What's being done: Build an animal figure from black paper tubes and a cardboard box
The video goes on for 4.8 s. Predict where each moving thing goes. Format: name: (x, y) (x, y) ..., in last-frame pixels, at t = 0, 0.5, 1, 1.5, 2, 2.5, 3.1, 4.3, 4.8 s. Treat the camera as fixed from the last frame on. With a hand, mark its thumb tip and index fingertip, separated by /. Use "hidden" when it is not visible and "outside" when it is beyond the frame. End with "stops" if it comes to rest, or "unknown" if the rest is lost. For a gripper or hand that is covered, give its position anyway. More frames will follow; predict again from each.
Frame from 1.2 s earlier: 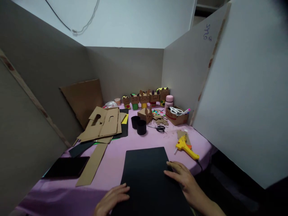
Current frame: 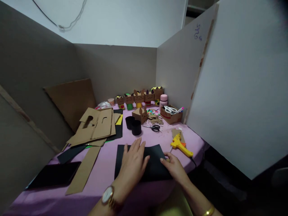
large black paper sheet: (146, 163) (148, 164) (145, 171) (149, 189) (150, 191) (151, 191) (155, 197) stops
left hand: (145, 155)/(145, 143) (149, 152)/(145, 149) (145, 152)/(144, 153) (146, 171)/(144, 172) (147, 174)/(147, 175) (147, 171)/(148, 175) (148, 176)/(151, 180) (121, 181)/(116, 186) (120, 180)/(113, 186)
right hand: (159, 157)/(159, 155) (160, 157)/(160, 152) (161, 161)/(161, 153) (166, 162)/(170, 173) (166, 163)/(171, 173) (167, 164)/(167, 166) (169, 165)/(170, 170) (182, 161)/(184, 159) (181, 162)/(183, 159)

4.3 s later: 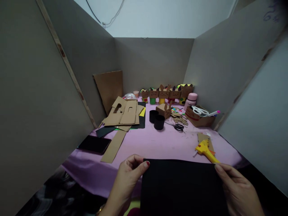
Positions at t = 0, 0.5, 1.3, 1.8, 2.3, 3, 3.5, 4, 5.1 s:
large black paper sheet: (181, 188) (181, 187) (179, 188) (178, 188) (178, 188) (177, 183) (177, 184) (176, 184) (173, 175)
left hand: (150, 163)/(144, 166) (150, 161)/(142, 165) (148, 161)/(143, 161) (146, 160)/(141, 162) (147, 160)/(142, 164) (145, 160)/(142, 159) (146, 160)/(142, 161) (145, 159)/(142, 162) unknown
right hand: (214, 166)/(215, 165) (214, 167)/(214, 165) (213, 168)/(213, 166) (213, 167)/(213, 166) (212, 167)/(213, 166) (210, 167)/(212, 166) (212, 166)/(214, 166) (211, 166)/(212, 165) (210, 163)/(208, 165)

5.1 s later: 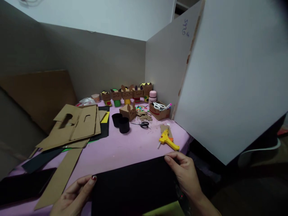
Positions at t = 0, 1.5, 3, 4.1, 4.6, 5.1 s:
large black paper sheet: (134, 186) (129, 182) (123, 173) (125, 173) stops
right hand: (164, 157)/(164, 159) (153, 148)/(154, 152) (141, 149)/(142, 148) (140, 152)/(140, 148) (139, 151)/(140, 147) (140, 147)/(141, 150)

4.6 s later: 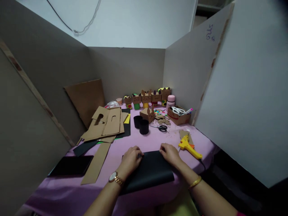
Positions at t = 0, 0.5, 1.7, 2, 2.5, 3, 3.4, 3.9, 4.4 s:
large black paper sheet: (148, 170) (148, 170) (147, 160) stops
left hand: (141, 156)/(143, 156) (140, 157)/(144, 152) (143, 149)/(146, 143) (145, 152)/(146, 145) (146, 154)/(147, 148) (148, 159)/(151, 149) (146, 159)/(147, 146) (147, 158)/(145, 146) (147, 158)/(145, 147)
right hand: (158, 151)/(159, 147) (160, 147)/(160, 150) (157, 143)/(158, 140) (158, 143)/(158, 140) (157, 142)/(158, 139) (137, 150)/(139, 143) (139, 151)/(143, 143) (158, 153)/(158, 145) (149, 156)/(150, 145)

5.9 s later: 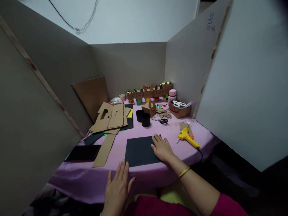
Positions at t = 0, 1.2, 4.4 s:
left hand: (130, 177)/(127, 164) (138, 146)/(129, 139) (131, 146)/(130, 140)
right hand: (152, 145)/(152, 136) (152, 144)/(152, 136) (149, 138)/(151, 129)

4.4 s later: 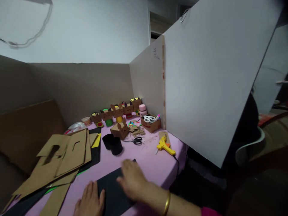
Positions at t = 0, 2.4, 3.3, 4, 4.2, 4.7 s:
large black paper sheet: (116, 189) (116, 189) (116, 189) (120, 208) (121, 204) (136, 193)
right hand: (119, 177)/(121, 162) (143, 186)/(141, 169) (138, 178)/(138, 163) outside/(133, 192) (152, 195)/(135, 184) (160, 196)/(142, 189)

